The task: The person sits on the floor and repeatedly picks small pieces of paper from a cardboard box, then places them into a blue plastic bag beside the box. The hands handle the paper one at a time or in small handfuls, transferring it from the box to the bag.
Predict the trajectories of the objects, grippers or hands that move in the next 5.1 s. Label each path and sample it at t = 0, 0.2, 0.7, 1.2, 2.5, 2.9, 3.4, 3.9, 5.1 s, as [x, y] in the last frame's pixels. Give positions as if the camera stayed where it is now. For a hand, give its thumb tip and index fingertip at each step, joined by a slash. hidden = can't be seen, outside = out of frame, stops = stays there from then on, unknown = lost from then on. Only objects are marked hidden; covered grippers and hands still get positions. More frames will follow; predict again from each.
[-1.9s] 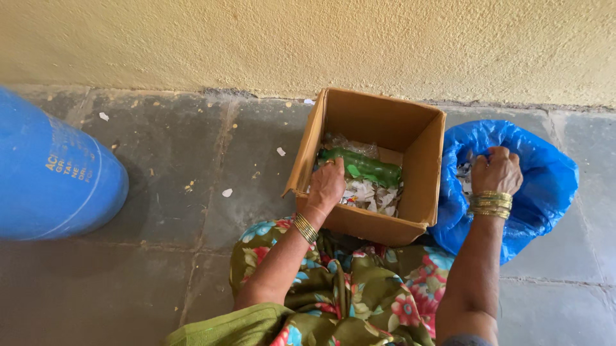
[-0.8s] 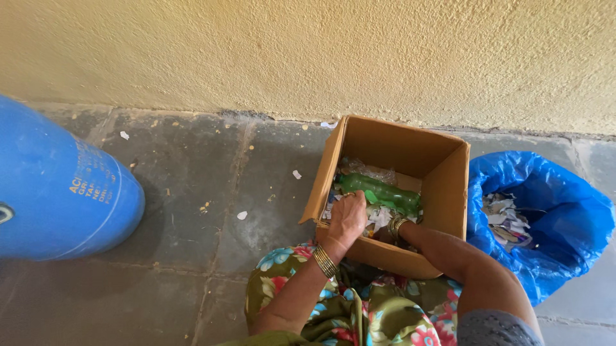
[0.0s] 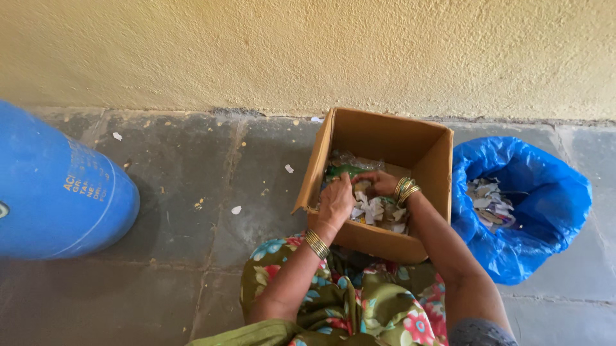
left hand: [345, 187]/[343, 178] [345, 184]/[344, 179] [361, 184]/[356, 184] [347, 179]/[346, 182] [349, 178]/[346, 179] [350, 180]/[346, 180] [354, 182]/[348, 185] [353, 181]/[346, 184] [353, 178]/[350, 177]
right hand: [363, 193]/[351, 183] [367, 188]/[358, 179] [361, 196]/[360, 200] [360, 190]/[357, 182] [500, 165]/[504, 159] [357, 194]/[355, 189] [350, 218]/[346, 216] [352, 220]/[349, 218] [376, 197]/[369, 188]

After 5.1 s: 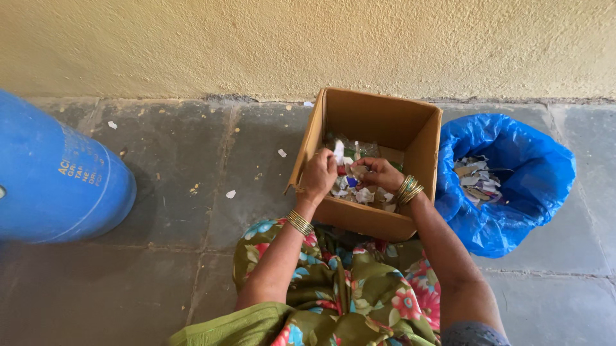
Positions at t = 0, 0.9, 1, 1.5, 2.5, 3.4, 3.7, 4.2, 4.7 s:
handful of white and brown paper scraps: [350, 167] [354, 172] [350, 166] [351, 168] [378, 147] hidden hidden hidden hidden
left hand: [335, 157]/[332, 156] [344, 164]/[343, 164] [340, 162]/[336, 163] [341, 164]/[337, 167] [339, 165]/[336, 169] [339, 164]/[335, 170] [338, 166]/[334, 171] [338, 167]/[334, 169] [336, 163]/[331, 165]
right hand: [359, 177]/[352, 168] [359, 174]/[355, 176] [355, 180]/[347, 175] [355, 176]/[348, 161] [385, 145]/[385, 142] [338, 196]/[332, 183] [339, 204]/[332, 188] [345, 203]/[339, 194] [350, 187]/[341, 186]

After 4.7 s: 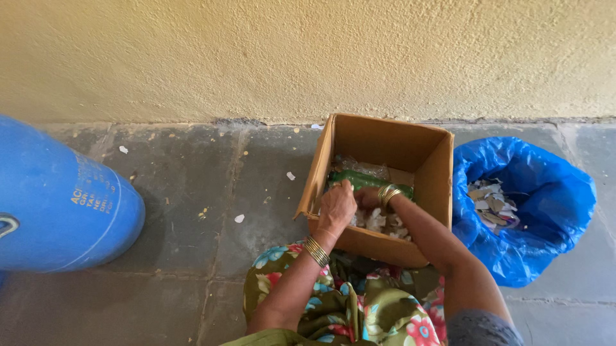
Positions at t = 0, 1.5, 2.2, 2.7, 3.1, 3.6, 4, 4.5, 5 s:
small bunch of torn paper scraps: hidden [374, 193] [363, 195] [367, 191] [387, 178] hidden hidden hidden hidden
left hand: [350, 188]/[346, 190] [358, 187]/[351, 192] [358, 188]/[350, 197] [362, 192]/[357, 190] [352, 195]/[348, 196] stops
right hand: [363, 209]/[354, 207] [380, 187]/[373, 185] [368, 199]/[365, 189] [374, 186]/[370, 182] [394, 171]/[390, 168] [473, 163]/[471, 157] [369, 218]/[365, 202] [374, 236]/[370, 227] [361, 230]/[358, 222]

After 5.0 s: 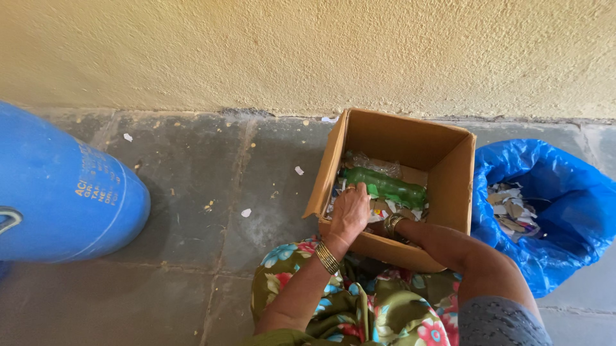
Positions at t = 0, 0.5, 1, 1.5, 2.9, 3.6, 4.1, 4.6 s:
handful of white and blue paper scraps: hidden hidden hidden [387, 187] [374, 194] [374, 199] hidden hidden
right hand: [368, 230]/[365, 220] [359, 224]/[356, 218] [367, 224]/[365, 223] [389, 198]/[380, 191] [383, 206]/[382, 187] [379, 199]/[377, 192] [515, 170]/[513, 168] [364, 214]/[363, 199]

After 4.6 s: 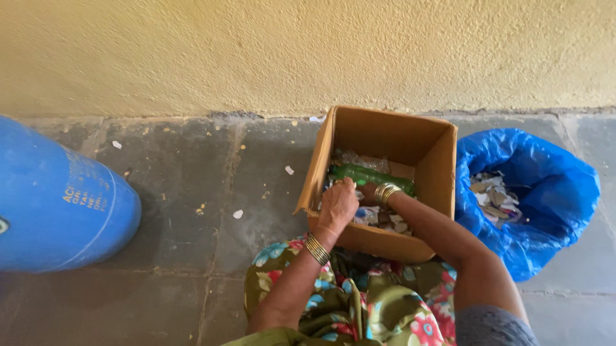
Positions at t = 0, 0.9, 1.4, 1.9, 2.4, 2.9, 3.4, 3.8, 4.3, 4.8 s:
bunch of white paper scraps: hidden hidden hidden [372, 169] [383, 180] [381, 181] [382, 181] [383, 177] [376, 187] [374, 190]
left hand: [347, 190]/[345, 186] [351, 188]/[349, 188] [351, 189]/[347, 188] [347, 185]/[345, 181] [352, 190]/[349, 187] [369, 196]/[379, 182] [364, 192]/[373, 181] [360, 178]/[354, 182] [358, 183]/[349, 186] [368, 187]/[364, 189]
right hand: [353, 207]/[353, 193] [345, 219]/[345, 213] [350, 215]/[351, 212] [376, 171]/[370, 167] [386, 176]/[381, 176] [385, 178]/[380, 178] [386, 174]/[380, 177] [386, 174]/[379, 176] [377, 189]/[370, 187] [376, 188]/[368, 185]

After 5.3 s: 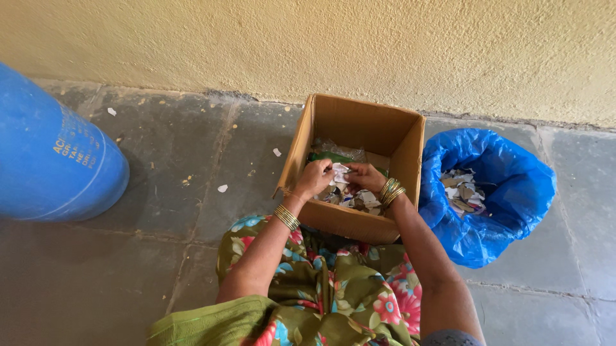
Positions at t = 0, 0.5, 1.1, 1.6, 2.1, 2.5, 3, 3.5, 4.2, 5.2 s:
bunch of white paper scraps: [340, 174] [346, 166] [339, 172] [342, 172] [350, 168] [349, 169] [398, 151] hidden hidden hidden
small white paper scrap: hidden hidden hidden hidden hidden hidden [331, 178] [334, 174] [370, 154] hidden
left hand: [337, 171]/[332, 170] [336, 173]/[333, 173] [331, 169]/[328, 170] [336, 167]/[335, 167] [337, 173]/[340, 171] [335, 172]/[338, 170] [329, 168]/[333, 165] [332, 175]/[334, 163] [322, 167]/[330, 152] [323, 171]/[327, 154]
right hand: [345, 177]/[338, 168] [352, 164]/[348, 164] [352, 163]/[346, 169] [349, 165]/[349, 172] [356, 158]/[357, 162] [357, 163]/[352, 162] [412, 151]/[407, 146] [408, 160]/[407, 151] [381, 151]/[378, 145] [364, 200]/[349, 190]

